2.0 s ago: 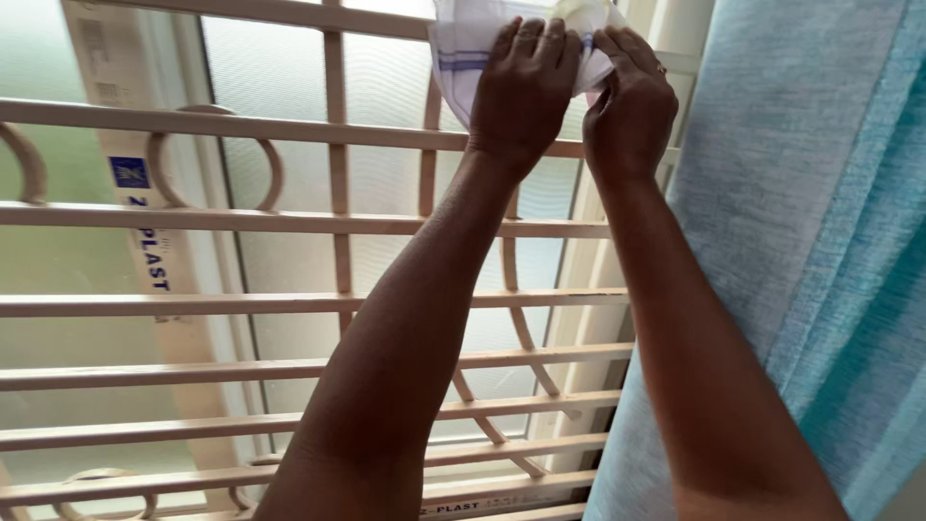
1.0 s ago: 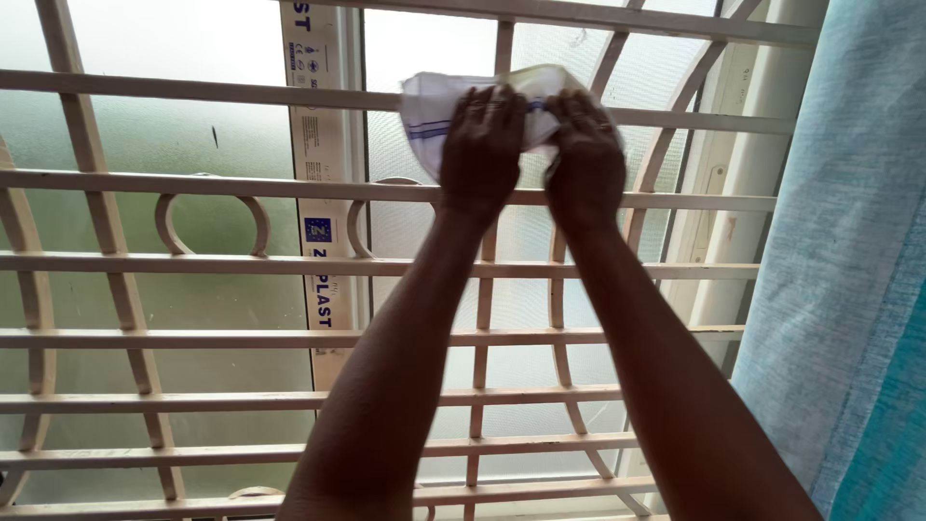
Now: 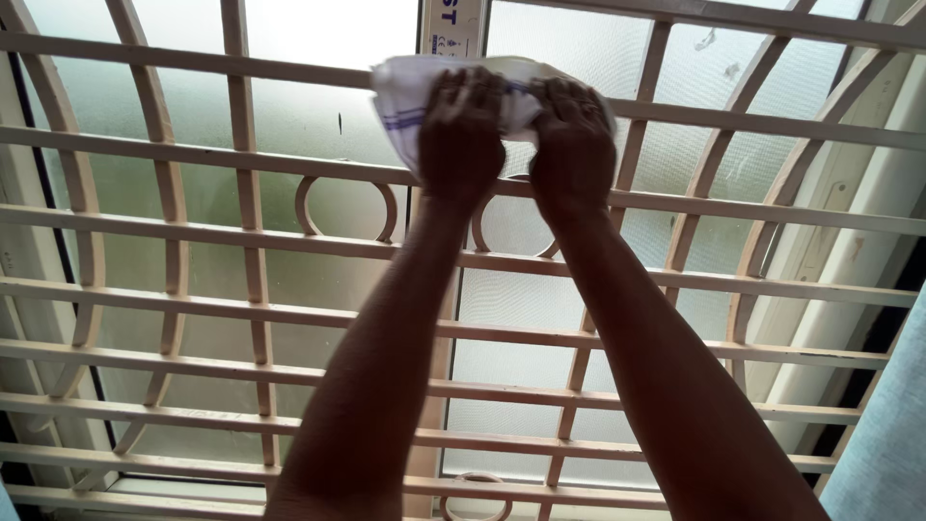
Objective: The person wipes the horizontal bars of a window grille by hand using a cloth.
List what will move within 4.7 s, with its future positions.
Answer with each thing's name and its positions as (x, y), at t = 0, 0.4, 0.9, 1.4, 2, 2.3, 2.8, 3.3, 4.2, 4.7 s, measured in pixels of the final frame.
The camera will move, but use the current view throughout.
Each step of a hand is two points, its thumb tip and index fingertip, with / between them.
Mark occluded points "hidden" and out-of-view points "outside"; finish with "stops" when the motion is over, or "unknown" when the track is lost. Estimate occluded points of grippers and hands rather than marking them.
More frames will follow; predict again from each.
white cloth with blue stripes: (495, 104) (521, 103) (525, 103) (469, 105) (451, 107) (495, 99) (470, 94) (438, 96) (433, 90) (392, 88)
left hand: (491, 104)/(492, 75) (509, 105)/(524, 77) (516, 99)/(528, 72) (446, 102)/(467, 73) (444, 96)/(452, 70) (484, 91)/(497, 68) (464, 85)/(471, 59) (431, 91)/(444, 65) (432, 88)/(447, 60) (384, 86)/(398, 55)
right hand: (553, 119)/(533, 100) (577, 112)/(559, 105) (582, 110)/(570, 95) (516, 102)/(513, 86) (507, 108)/(506, 88) (555, 96)/(546, 77) (524, 93)/(523, 72) (503, 103)/(500, 78) (513, 102)/(500, 90) (461, 101)/(451, 83)

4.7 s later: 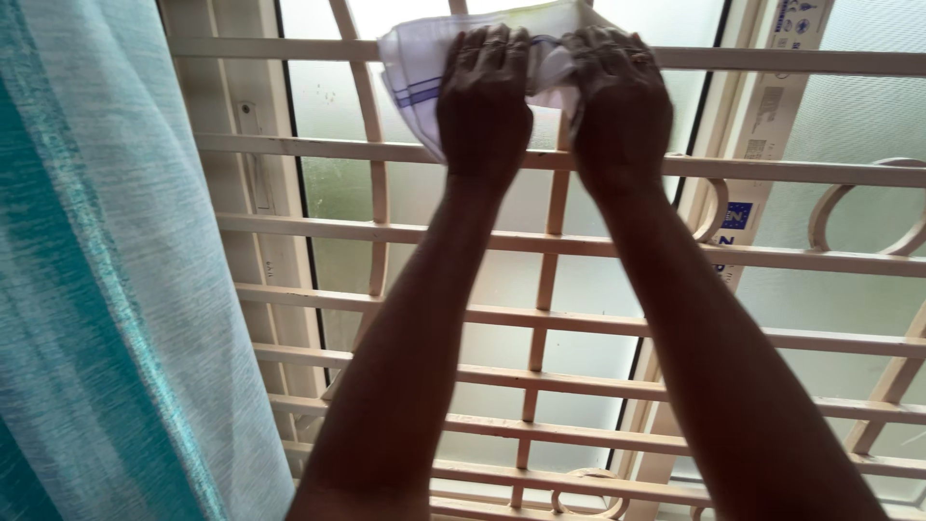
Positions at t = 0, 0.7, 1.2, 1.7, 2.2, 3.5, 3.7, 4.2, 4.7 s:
white cloth with blue stripes: (514, 65) (474, 58) (480, 57) (476, 55) (427, 78) (453, 78) (379, 65) (341, 61) (380, 81)
left hand: (506, 64)/(521, 27) (463, 56)/(473, 21) (461, 59)/(472, 16) (457, 54)/(462, 17) (406, 76)/(414, 39) (422, 79)/(433, 46) (340, 63)/(347, 34) (307, 64)/(309, 23) (346, 102)/(349, 63)
right hand: (592, 68)/(580, 50) (558, 54)/(538, 37) (548, 62)/(526, 25) (543, 60)/(524, 29) (490, 79)/(469, 59) (509, 77)/(490, 65) (416, 65)/(403, 40) (363, 59)/(352, 38) (426, 87)/(403, 82)

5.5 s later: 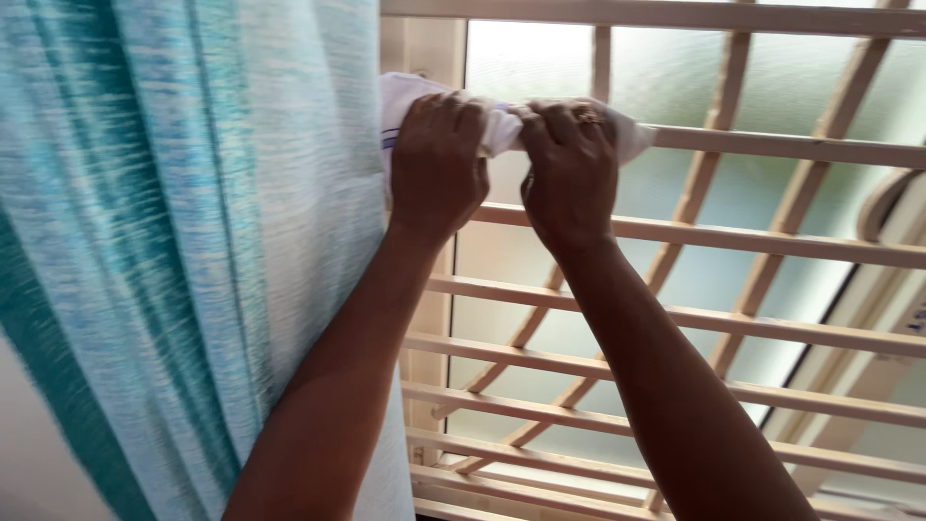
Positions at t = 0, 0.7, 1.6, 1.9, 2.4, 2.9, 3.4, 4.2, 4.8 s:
white cloth with blue stripes: (503, 127) (507, 142) (560, 142) (639, 146) (699, 150) (661, 138) (767, 149) (741, 140) (785, 142)
left hand: (470, 141)/(476, 107) (488, 154)/(487, 108) (560, 151)/(556, 110) (626, 150)/(631, 118) (690, 152)/(693, 120) (658, 140)/(659, 105) (762, 150)/(763, 120) (735, 141)/(737, 110) (798, 137)/(782, 112)
right hand: (542, 129)/(523, 118) (549, 142)/(530, 127) (607, 142)/(591, 129) (685, 134)/(672, 127) (763, 143)/(743, 133) (717, 135)/(707, 114) (827, 134)/(820, 127) (799, 136)/(791, 116) (854, 125)/(861, 115)

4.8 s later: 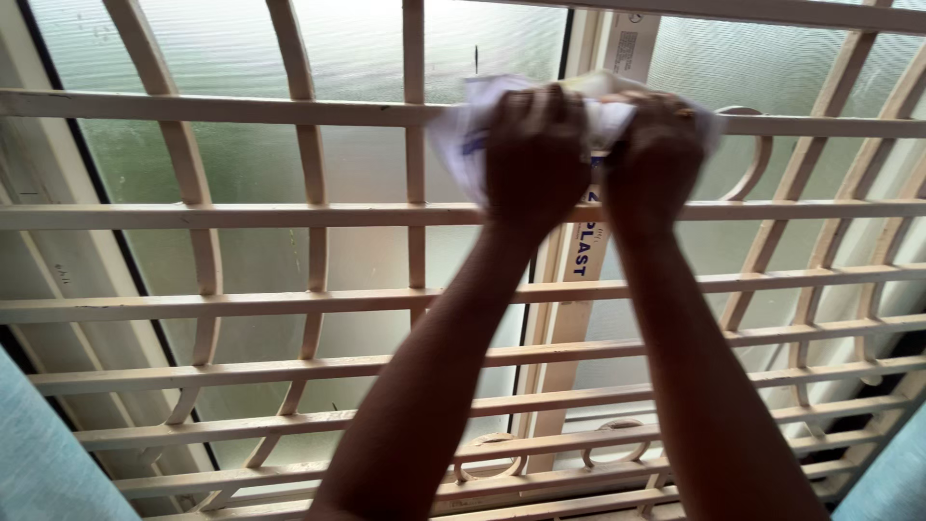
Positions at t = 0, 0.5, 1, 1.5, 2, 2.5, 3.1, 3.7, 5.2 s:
white cloth with blue stripes: (573, 127) (560, 118) (606, 118) (566, 132) (585, 121) (592, 118) (653, 119) (728, 103) (760, 103)
left hand: (580, 122)/(565, 99) (557, 118)/(554, 91) (605, 115)/(603, 88) (562, 122)/(557, 97) (585, 120)/(583, 90) (593, 122)/(594, 91) (649, 132)/(657, 88) (737, 106)/(745, 68) (785, 99)/(788, 68)
right hand: (623, 109)/(626, 101) (603, 94)/(607, 84) (659, 98)/(658, 94) (620, 114)/(617, 105) (637, 112)/(627, 100) (658, 119)/(638, 101) (691, 103)/(690, 90) (780, 96)/(774, 73) (829, 99)/(815, 68)

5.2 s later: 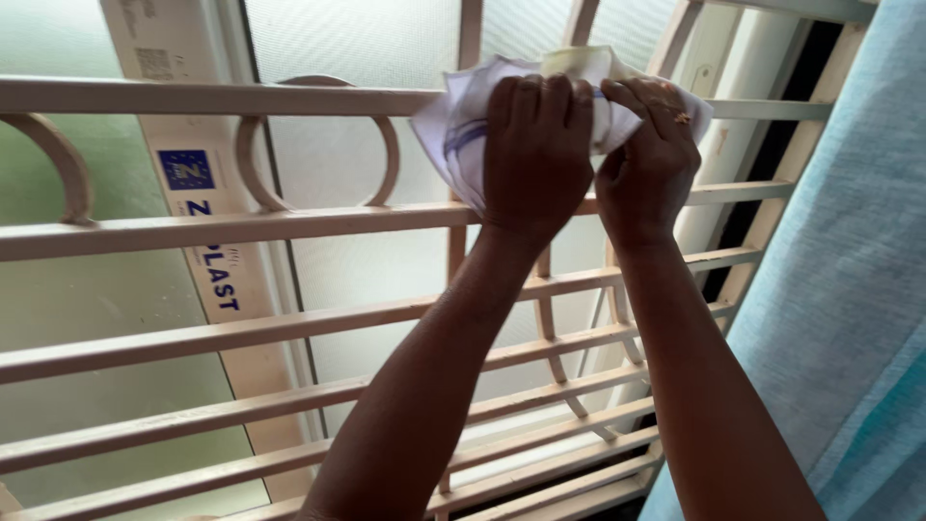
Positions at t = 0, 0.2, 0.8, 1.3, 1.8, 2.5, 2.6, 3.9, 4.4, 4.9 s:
white cloth with blue stripes: (561, 119) (558, 119) (599, 122) (614, 125) (617, 127) (649, 191) (622, 192) (570, 215) (519, 219) (426, 218)
left hand: (580, 116)/(577, 84) (568, 120)/(572, 89) (599, 124)/(609, 87) (617, 124)/(628, 93) (620, 122)/(623, 89) (636, 195)/(641, 178) (603, 197)/(606, 176) (564, 232)/(574, 195) (521, 230)/(519, 201) (423, 235)/(416, 201)
right hand: (624, 119)/(604, 86) (621, 121)/(599, 89) (650, 109)/(641, 88) (679, 114)/(665, 93) (672, 115)/(669, 87) (687, 197)/(676, 168) (663, 199)/(654, 172) (609, 214)/(594, 189) (563, 229)/(540, 205) (473, 226)/(450, 201)

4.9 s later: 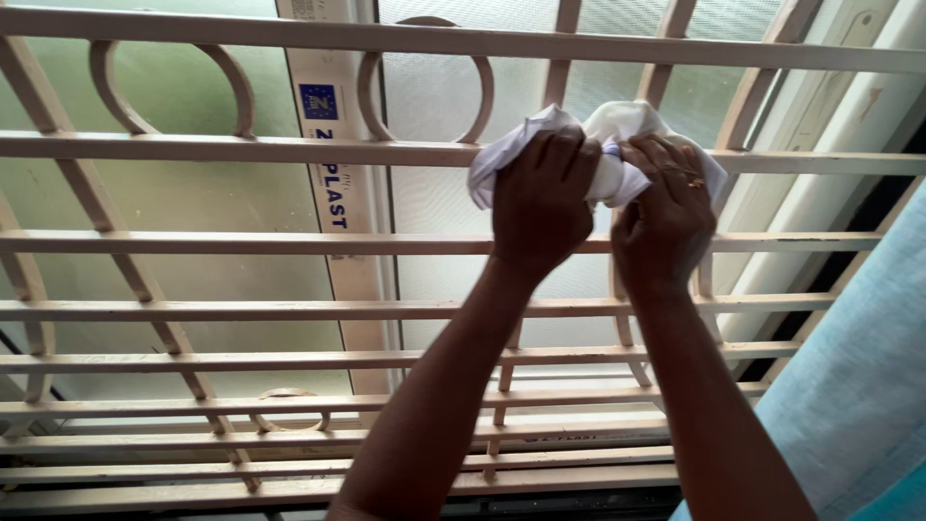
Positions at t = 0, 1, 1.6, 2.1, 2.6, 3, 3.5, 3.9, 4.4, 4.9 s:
white cloth with blue stripes: (596, 165) (486, 153) (495, 159) (488, 152) (488, 153) (493, 144) (492, 148) (471, 147) (444, 151) (399, 149)
left hand: (590, 181)/(594, 147) (475, 161)/(473, 132) (472, 171)/(485, 136) (474, 162)/(478, 132) (472, 167)/(478, 121) (477, 157)/(482, 124) (480, 160)/(483, 128) (453, 167)/(464, 129) (434, 165)/(437, 126) (387, 165)/(384, 125)
right hand: (639, 176)/(624, 150) (520, 169)/(507, 144) (532, 164)/(513, 144) (521, 152)/(509, 136) (524, 159)/(508, 140) (534, 159)/(518, 132) (526, 158)/(514, 133) (502, 173)/(489, 140) (474, 162)/(464, 136) (425, 161)/(417, 135)

